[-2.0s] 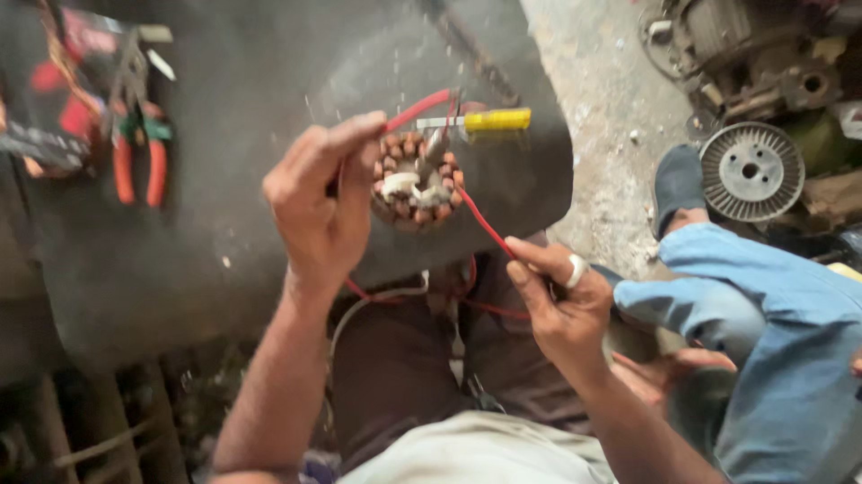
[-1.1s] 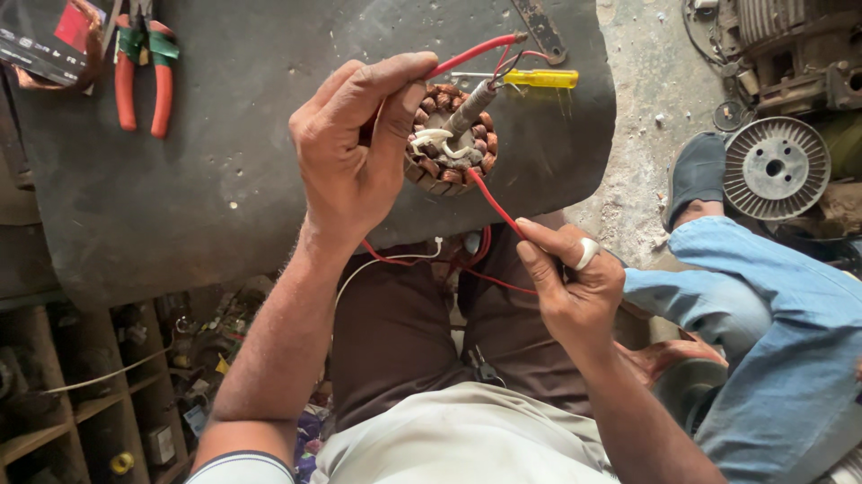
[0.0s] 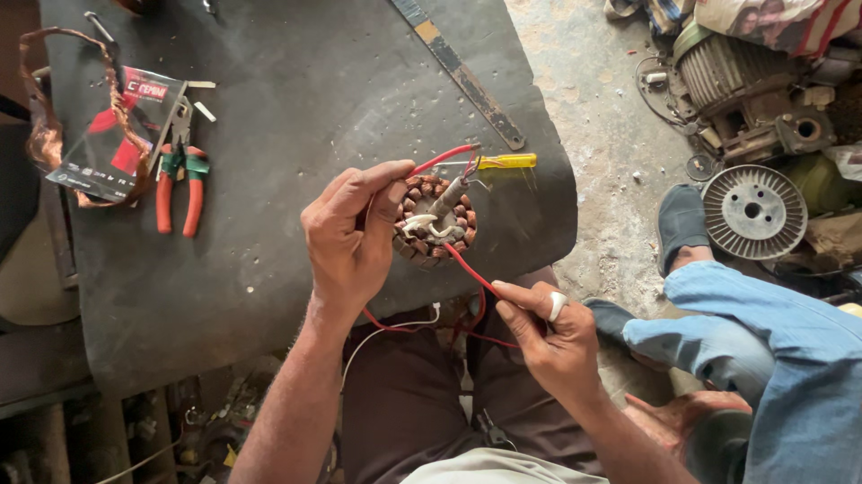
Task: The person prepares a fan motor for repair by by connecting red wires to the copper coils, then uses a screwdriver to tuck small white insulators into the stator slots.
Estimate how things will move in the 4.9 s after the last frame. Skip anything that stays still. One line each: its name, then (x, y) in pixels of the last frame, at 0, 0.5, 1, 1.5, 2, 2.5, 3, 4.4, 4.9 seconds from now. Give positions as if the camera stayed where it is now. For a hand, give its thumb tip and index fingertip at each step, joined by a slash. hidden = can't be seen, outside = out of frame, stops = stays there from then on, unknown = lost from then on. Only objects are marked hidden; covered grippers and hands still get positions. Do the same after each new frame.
copper-wound fan stator with shaft: (434, 219) (439, 224) (435, 218) (429, 216) (419, 206) (418, 217) (429, 213) (411, 219) (415, 214)
red wire lead: (414, 171) (392, 190) (330, 156) (335, 149) (315, 157) (326, 205) (349, 208) (341, 200) (346, 216)
red wire lead: (493, 289) (486, 280) (565, 244) (512, 231) (506, 240) (504, 239) (525, 231) (513, 229) (518, 229)
left hand: (398, 179)/(402, 161) (388, 200)/(383, 188) (331, 169)/(339, 163) (330, 157)/(340, 158) (314, 168)/(320, 161) (329, 218)/(328, 211) (353, 220)/(350, 212) (344, 210)/(338, 204) (353, 225)/(345, 218)
right hand: (501, 307)/(498, 287) (487, 282)/(492, 276) (555, 261)/(573, 231) (507, 236)/(507, 227) (497, 246)/(499, 233) (497, 243)/(499, 231) (514, 235)/(518, 224) (506, 230)/(507, 225) (508, 233)/(509, 228)

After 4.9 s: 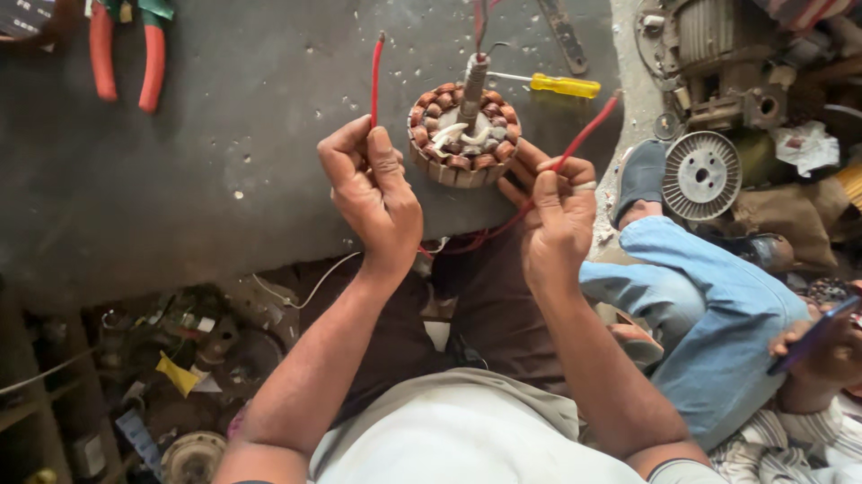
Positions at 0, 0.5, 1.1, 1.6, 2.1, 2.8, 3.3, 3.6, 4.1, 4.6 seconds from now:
red wire lead: (373, 124) (369, 62) (406, 15) (421, 12) (413, 10) (414, 7) (414, 10) (416, 18) (418, 20) (418, 13)
red wire lead: (558, 168) (612, 184) (570, 211) (558, 205) (544, 210) (549, 207) (552, 210) (546, 209) (554, 205) (554, 204)
left hand: (383, 136)/(370, 125) (359, 83)/(355, 75) (393, 21)/(397, 16) (406, 17)/(407, 10) (400, 15)/(399, 11) (401, 11)/(401, 10) (403, 12)/(402, 9) (406, 21)/(407, 18) (404, 26)/(404, 19) (404, 17)/(405, 16)
right hand: (548, 171)/(547, 166) (606, 197)/(625, 170) (571, 227)/(577, 204) (563, 225)/(567, 204) (550, 229)/(553, 208) (556, 227)/(556, 206) (557, 227)/(557, 205) (554, 231)/(556, 210) (560, 226)/(562, 204) (560, 223)/(560, 204)

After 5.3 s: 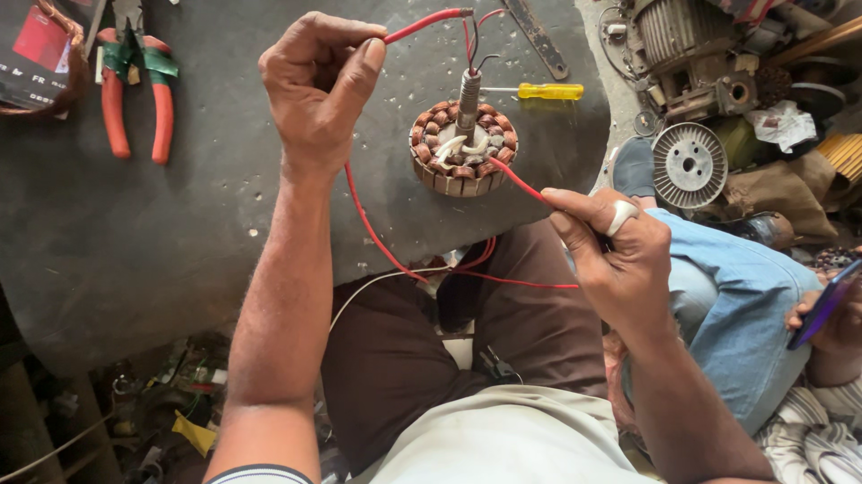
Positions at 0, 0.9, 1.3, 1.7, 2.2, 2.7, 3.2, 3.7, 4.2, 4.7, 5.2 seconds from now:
red wire lead: (387, 39) (369, 47) (365, 44) (365, 54) (359, 59) (357, 57) (357, 59) (353, 59) (353, 62) (356, 73) (353, 77)
red wire lead: (543, 199) (545, 195) (543, 188) (544, 186) (537, 199) (532, 201) (524, 207) (523, 209) (516, 209) (525, 208) (525, 209)
left hand: (374, 44)/(374, 42) (357, 49)/(357, 47) (353, 52)/(353, 52) (355, 58)/(354, 56) (348, 62)/(347, 60) (345, 60)/(344, 58) (346, 61)/(345, 60) (343, 61)/(342, 61) (342, 65)/(341, 63) (345, 76)/(345, 73) (341, 78)/(340, 80)
right hand: (551, 216)/(549, 197) (555, 210)/(553, 190) (555, 205)/(552, 186) (556, 202)/(551, 185) (548, 213)/(545, 195) (540, 217)/(539, 198) (533, 222)/(530, 204) (531, 225)/(529, 205) (524, 225)/(523, 206) (536, 223)/(534, 204) (535, 226)/(532, 207)

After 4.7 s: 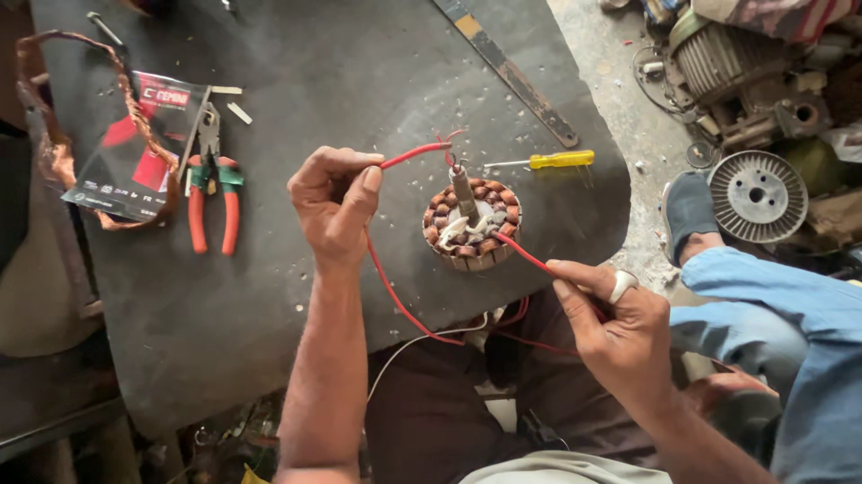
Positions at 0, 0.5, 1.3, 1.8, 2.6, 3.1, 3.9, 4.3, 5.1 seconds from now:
red wire lead: (382, 165) (381, 169) (374, 163) (374, 165) (374, 165) (375, 166) (347, 204) (449, 305) (355, 250)
red wire lead: (548, 269) (548, 270) (545, 270) (541, 268) (545, 269) (542, 271) (548, 268) (463, 311) (359, 247)
left hand: (374, 169)/(373, 167) (372, 170)/(370, 172) (361, 166)/(360, 165) (361, 168)/(360, 167) (361, 166)/(360, 168) (363, 169)/(363, 170) (338, 215)/(340, 210) (442, 321)/(445, 294) (369, 238)/(366, 247)
right hand: (560, 284)/(556, 265) (559, 286)/(555, 268) (556, 284)/(551, 264) (552, 284)/(547, 267) (559, 284)/(552, 266) (554, 286)/(547, 267) (555, 302)/(555, 264) (475, 341)/(472, 319) (576, 159)/(585, 131)

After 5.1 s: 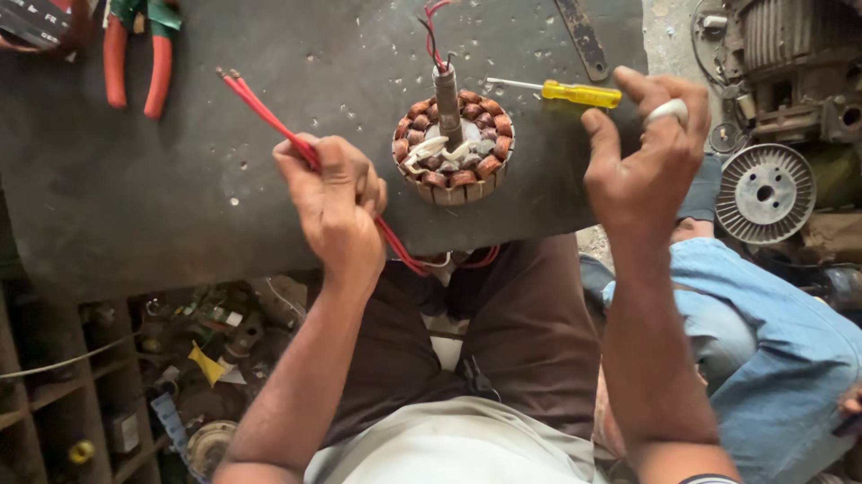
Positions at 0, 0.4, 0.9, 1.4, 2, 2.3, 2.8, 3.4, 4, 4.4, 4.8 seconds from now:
copper-wound fan stator with shaft: (453, 147) (453, 147) (444, 150) (442, 154) (441, 158) (439, 160) (439, 160) (438, 161) (438, 164) (441, 161) (443, 157)
red wire lead: (307, 156) (333, 162) (342, 159) (346, 165) stops
red wire lead: (314, 153) (338, 161) (346, 158) (351, 164) stops
yellow-handled screwdriver: (554, 90) (587, 89) (581, 103) (521, 158) (499, 176) (497, 179) (498, 172) (495, 173) (479, 192) (448, 190) (481, 184)
left hand: (328, 146)/(323, 156) (445, 203)/(342, 149) (429, 197)/(349, 148) (420, 194)/(348, 151) (418, 198)/(351, 152) (415, 197)/(349, 153) (414, 197)/(353, 152) (413, 199)/(354, 153) (414, 201)/(349, 157) (419, 200)/(350, 155) (415, 197)/(353, 151)
right hand: (601, 115)/(626, 81) (604, 105)/(631, 94) (575, 99)/(617, 71) (508, 156)/(553, 140) (504, 174)/(551, 150) (501, 168)/(544, 154) (496, 171)/(544, 144) (498, 169)/(548, 147) (488, 173)/(533, 159) (473, 176)/(495, 153) (492, 178)/(531, 157)

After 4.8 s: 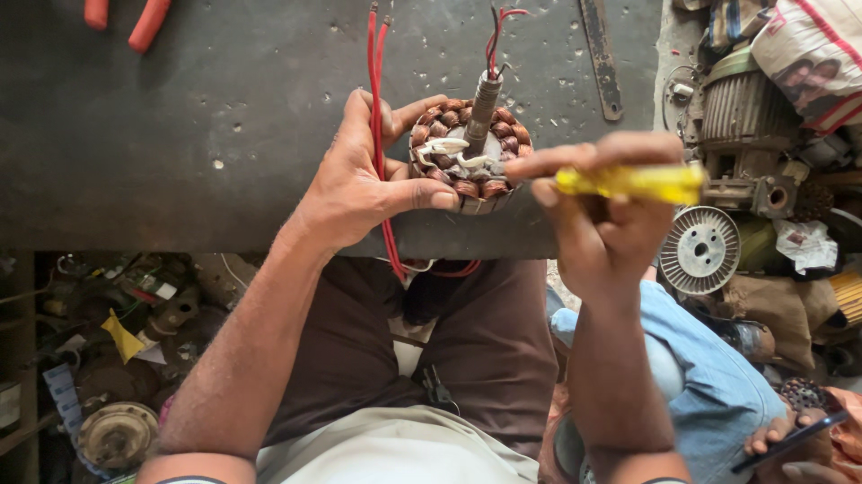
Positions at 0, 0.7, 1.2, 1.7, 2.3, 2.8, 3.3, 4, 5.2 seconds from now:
yellow-handled screwdriver: (576, 181) (539, 195) (538, 199) (528, 245) (627, 224) (586, 185) (577, 182) (575, 188) (573, 162)
right hand: (535, 182)/(582, 167) (527, 188)/(551, 173) (531, 182)/(558, 168) (506, 228)/(522, 226) (585, 198)/(647, 215) (551, 177)/(608, 173) (541, 179)/(593, 172) (543, 181)/(590, 178) (539, 164)/(589, 151)

